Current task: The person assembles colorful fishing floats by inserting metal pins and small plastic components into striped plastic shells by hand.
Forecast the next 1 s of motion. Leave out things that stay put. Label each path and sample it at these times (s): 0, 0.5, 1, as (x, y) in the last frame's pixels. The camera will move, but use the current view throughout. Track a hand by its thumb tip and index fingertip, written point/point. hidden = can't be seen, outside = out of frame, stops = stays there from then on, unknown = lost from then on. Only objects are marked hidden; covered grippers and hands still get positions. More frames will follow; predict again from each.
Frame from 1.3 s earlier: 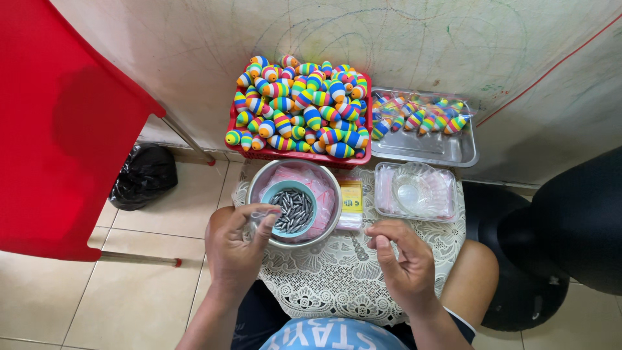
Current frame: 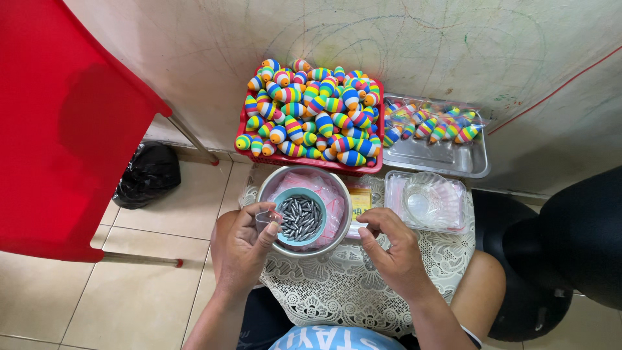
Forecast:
left hand: (274, 225)/(272, 208) (268, 219)/(272, 204) (263, 218)/(269, 206)
right hand: (361, 231)/(356, 222) (363, 229)/(358, 220) (360, 207)/(364, 193)

